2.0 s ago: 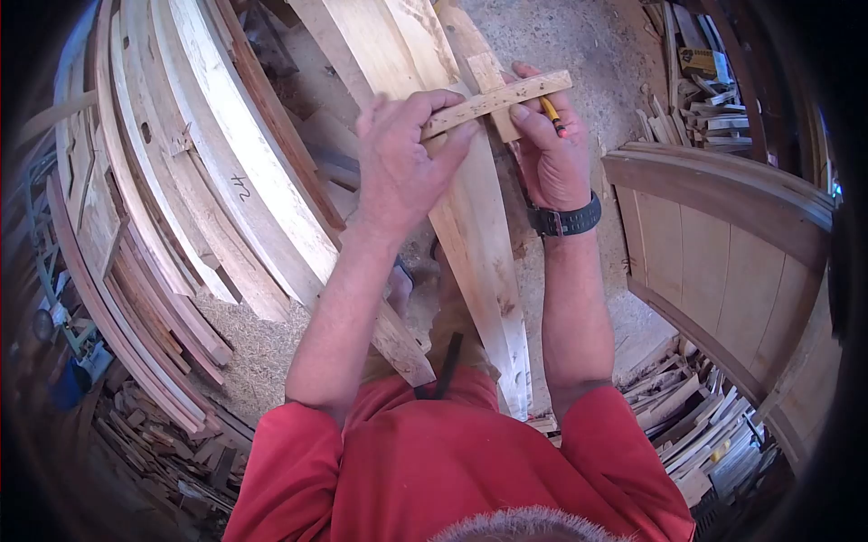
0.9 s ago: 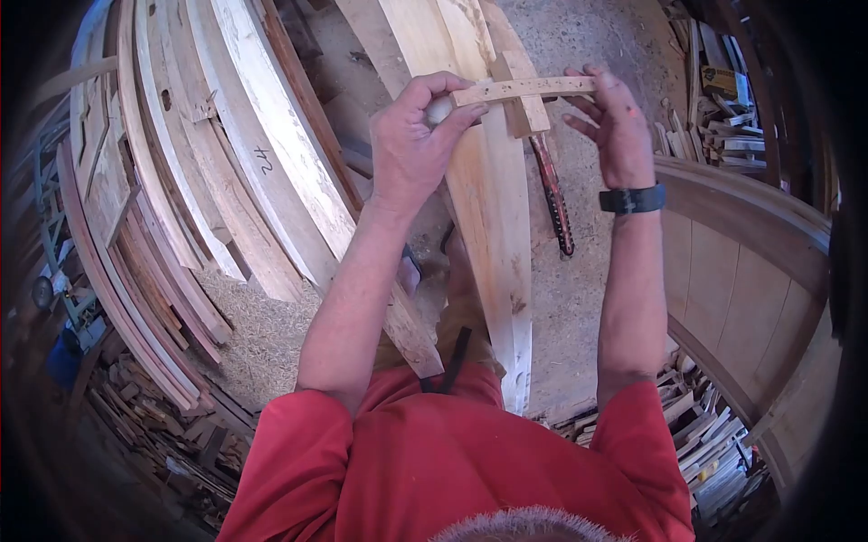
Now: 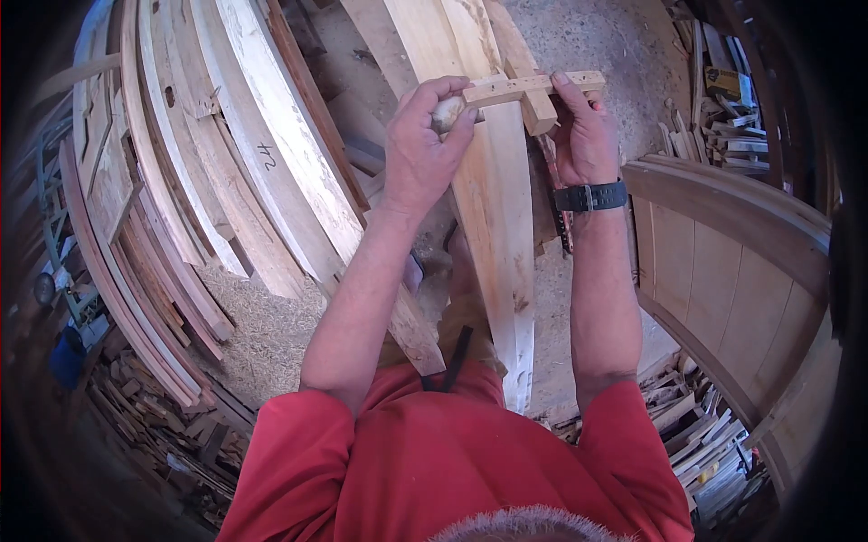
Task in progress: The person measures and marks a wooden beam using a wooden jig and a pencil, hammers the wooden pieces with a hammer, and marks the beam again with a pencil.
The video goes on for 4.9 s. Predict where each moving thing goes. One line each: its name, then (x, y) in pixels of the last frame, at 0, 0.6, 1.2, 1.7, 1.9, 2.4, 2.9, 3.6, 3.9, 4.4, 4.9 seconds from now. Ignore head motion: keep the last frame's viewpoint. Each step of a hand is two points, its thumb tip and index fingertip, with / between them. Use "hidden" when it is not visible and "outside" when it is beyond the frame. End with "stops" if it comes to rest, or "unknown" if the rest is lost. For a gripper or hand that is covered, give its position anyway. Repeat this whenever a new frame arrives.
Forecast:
cross-shaped wooden marking jig: (530, 89) (537, 111) (512, 125) (553, 87) (522, 94) (520, 88) (523, 85) (506, 85) (503, 86) (496, 101) (490, 103)
yellow pencil: hidden (602, 98) (576, 147) (610, 78) (560, 58) (555, 53) (647, 127) (566, 76) (551, 75) (559, 93) (553, 95)
left hand: (471, 112)/(461, 85) (495, 141)/(484, 105) (540, 183)/(541, 158) (488, 168)/(488, 146) (436, 115)/(417, 89) (457, 109)/(447, 88) (449, 108)/(444, 88) (452, 109)/(449, 92) (454, 111)/(448, 88) (498, 153)/(423, 108) (501, 156)/(426, 113)
right hand: (558, 79)/(556, 78) (577, 88)/(566, 62) (547, 139)/(553, 118) (588, 73)/(578, 57) (538, 69)/(530, 67) (528, 58)/(521, 57) (613, 102)/(625, 88) (522, 80)/(534, 51) (507, 78)/(516, 50) (505, 92)/(517, 85) (493, 100)/(507, 89)

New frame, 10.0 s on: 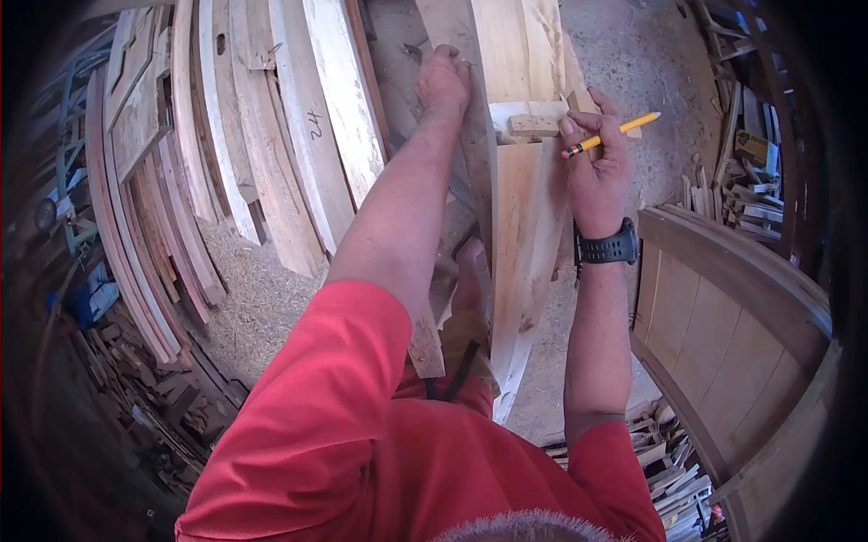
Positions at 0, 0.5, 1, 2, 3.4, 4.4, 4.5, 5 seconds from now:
cross-shaped wooden marking jig: (553, 123) (554, 125) (554, 125) (552, 122) (550, 123) (550, 123) (551, 122) (590, 135)
yellow pencil: (612, 134) (612, 135) (614, 132) (610, 129) (609, 128) (609, 128) (610, 128) (646, 165)
small metal nail: hidden hidden (456, 71) (516, 109) (519, 109) (523, 107) stops
left hand: (461, 64)/(456, 56) (474, 66)/(465, 59) (448, 63)/(443, 56) (502, 104)/(508, 100) (512, 109)/(511, 99) (515, 112)/(513, 103) (518, 114)/(515, 104) (521, 116)/(515, 101)
right hand: (566, 123)/(572, 119) (564, 124)/(572, 120) (563, 120)/(573, 115) (561, 119)/(572, 115) (561, 120)/(569, 113) (561, 119)/(570, 111) (561, 119)/(570, 111) (631, 153)/(628, 122)

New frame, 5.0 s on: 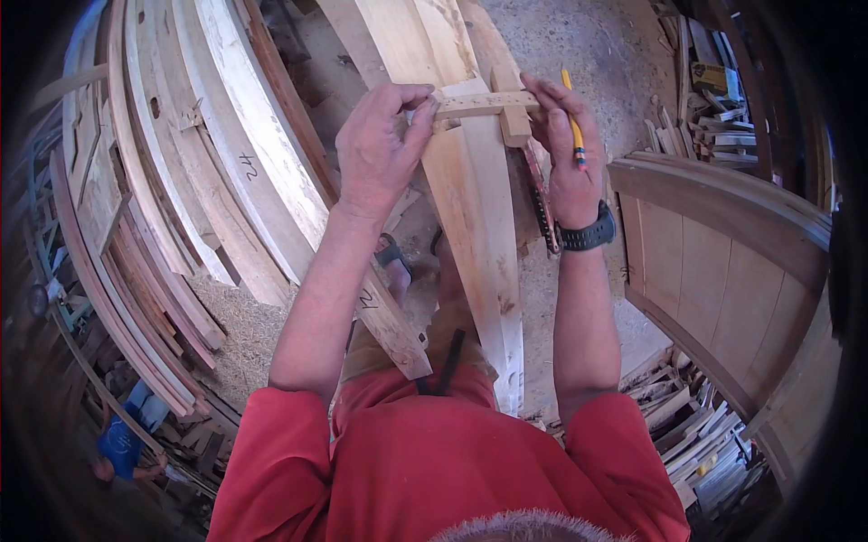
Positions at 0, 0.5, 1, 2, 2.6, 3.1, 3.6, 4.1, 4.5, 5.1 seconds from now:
yellow pencil: (574, 119) (605, 143) (561, 171) (603, 130) (607, 133) (606, 137) (595, 148) (586, 142) (580, 154) (600, 162)
claw hammer with red and black handle: (536, 183) (536, 183) (530, 163) (522, 95) (525, 84) (538, 84) (525, 99) (504, 106) (502, 113) (529, 106)
left hand: (430, 106)/(420, 93) (429, 105)/(419, 96) (427, 106)/(410, 72) (426, 110)/(404, 65) (431, 114)/(407, 65) (434, 126)/(424, 84) (435, 126)/(412, 77) (432, 126)/(407, 75) (435, 128)/(409, 77) (437, 129)/(418, 81)
right hand: (553, 111)/(544, 80) (607, 138)/(586, 112) (529, 183)/(543, 166) (572, 139)/(566, 101) (572, 143)/(565, 108) (574, 141)/(573, 114) (558, 160)/(556, 123) (552, 155)/(549, 116) (547, 167)/(548, 127) (566, 171)/(568, 135)

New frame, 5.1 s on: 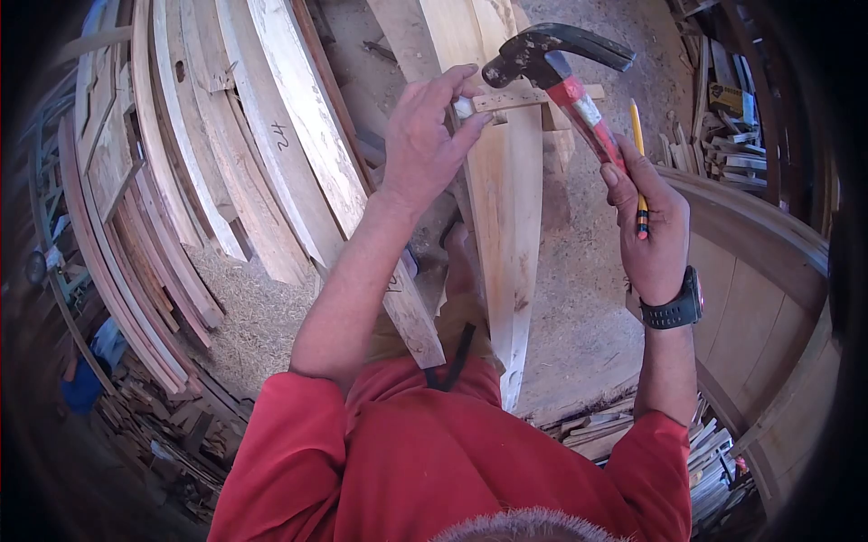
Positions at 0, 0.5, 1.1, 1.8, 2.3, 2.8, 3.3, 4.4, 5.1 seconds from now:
cross-shaped wooden marking jig: (540, 98) (554, 91) (533, 95) (550, 80) (546, 78) (542, 81) (530, 83) (529, 92) (543, 112)
yellow pencil: (639, 168) (621, 164) (624, 161) (618, 196) (585, 180) (603, 130) hidden hidden hidden
claw hammer with red and black handle: (582, 108) (564, 111) (570, 109) (601, 158) (554, 150) (563, 164) hidden hidden hidden
left hand: (484, 119)/(471, 69) (484, 110)/(469, 64) (485, 109)/(471, 65) (484, 89)/(479, 73) (486, 91)/(484, 74) (487, 90)/(489, 73) (481, 100)/(478, 81) (513, 165)/(444, 112) (521, 168)/(448, 115)
right hand: (608, 173)/(611, 140) (592, 171)/(593, 135) (597, 167)/(600, 134) (596, 189)/(604, 176) (559, 182)/(570, 164) (591, 94)/(584, 76) (542, 75)/(563, 67) (517, 77)/(542, 68) (523, 97)/(551, 93)

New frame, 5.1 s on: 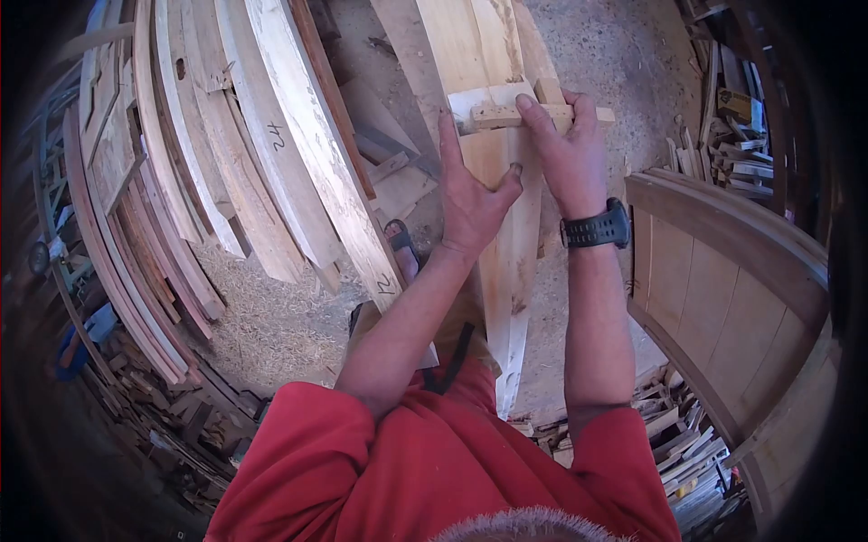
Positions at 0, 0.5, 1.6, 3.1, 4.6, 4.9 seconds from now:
cross-shaped wooden marking jig: (542, 115) (545, 120) (533, 92) (534, 94) (555, 155) (549, 156)
left hand: (518, 172)/(446, 117) (518, 173)/(446, 117) (513, 174)/(443, 119) (507, 171)/(441, 112) (479, 167)/(477, 142) (475, 168)/(481, 151)
right hand: (521, 100)/(552, 95) (522, 106)/(554, 101) (515, 75)/(550, 77) (519, 74)/(554, 77) (547, 143)/(574, 124) (537, 144)/(570, 123)

